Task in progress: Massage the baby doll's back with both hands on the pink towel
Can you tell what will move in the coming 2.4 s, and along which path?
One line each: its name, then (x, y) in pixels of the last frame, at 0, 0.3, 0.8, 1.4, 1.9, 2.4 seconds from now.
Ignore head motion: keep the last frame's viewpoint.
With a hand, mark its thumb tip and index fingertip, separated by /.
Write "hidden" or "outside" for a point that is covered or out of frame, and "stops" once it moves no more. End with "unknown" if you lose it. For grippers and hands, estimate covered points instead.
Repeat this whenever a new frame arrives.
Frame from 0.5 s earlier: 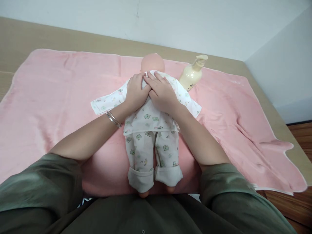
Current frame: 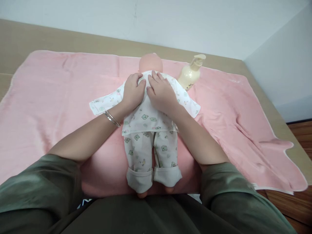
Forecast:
left hand: (142, 80)/(145, 77) (149, 86)/(150, 78) (152, 87)/(152, 81) (152, 88)/(151, 81) (146, 80)/(145, 87) (144, 79)/(146, 85)
right hand: (150, 87)/(148, 75) (157, 79)/(161, 72) (154, 82)/(156, 71) (155, 82)/(158, 73) (148, 91)/(149, 77) (146, 93)/(147, 78)

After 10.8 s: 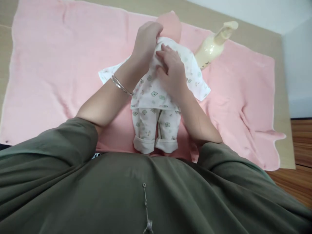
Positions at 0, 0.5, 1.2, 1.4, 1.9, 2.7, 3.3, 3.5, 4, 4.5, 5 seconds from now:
baby doll in white patterned pajamas: (157, 98) (160, 92) (157, 101) (156, 103) (156, 103) (156, 103) (157, 104) (158, 105) (158, 104) (159, 104) (157, 101)
right hand: (158, 72)/(151, 56) (160, 69)/(156, 56) (164, 66)/(170, 48) (160, 75)/(161, 57) (160, 77)/(165, 59) (167, 64)/(168, 58) (168, 61)/(164, 59) (168, 56)/(167, 59) (166, 62)/(164, 56) (167, 59)/(170, 50) (164, 57)/(169, 47)

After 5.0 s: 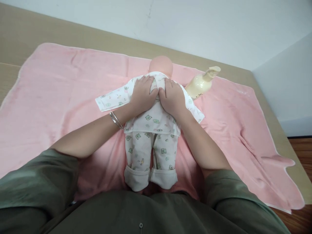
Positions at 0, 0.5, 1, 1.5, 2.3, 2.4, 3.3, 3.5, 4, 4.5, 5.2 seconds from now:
left hand: (154, 89)/(153, 78) (152, 87)/(152, 80) (154, 90)/(154, 81) (157, 93)/(157, 83) (154, 85)/(151, 79) (155, 86)/(153, 81) (155, 87)/(152, 90) (151, 82)/(148, 87) (153, 81)/(152, 91) (152, 80)/(149, 86) (152, 85)/(153, 80)
right hand: (160, 87)/(164, 79) (158, 93)/(161, 84) (159, 88)/(164, 82) (160, 86)/(166, 77) (159, 85)/(165, 83) (159, 85)/(164, 84) (162, 85)/(163, 92) (160, 90)/(161, 97) (159, 91)/(162, 95) (158, 87)/(163, 81) (161, 87)/(159, 90)

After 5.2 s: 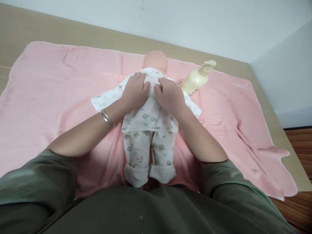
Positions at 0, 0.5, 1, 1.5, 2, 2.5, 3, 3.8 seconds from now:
right hand: (157, 84)/(156, 87) (155, 87)/(152, 78) (156, 84)/(160, 73) (152, 85)/(155, 73) (154, 85)/(159, 71) (151, 94)/(149, 80) (158, 87)/(158, 76) (150, 90)/(152, 76)

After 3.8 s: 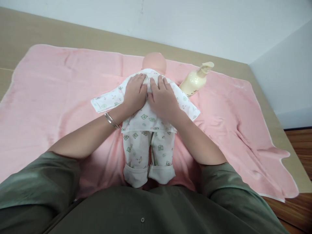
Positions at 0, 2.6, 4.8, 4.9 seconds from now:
left hand: (145, 81)/(148, 75) (186, 24)/(196, 42) unknown
right hand: (149, 91)/(151, 77) (187, 51)/(193, 34) (130, 133)/(113, 98) (148, 103)/(136, 72)

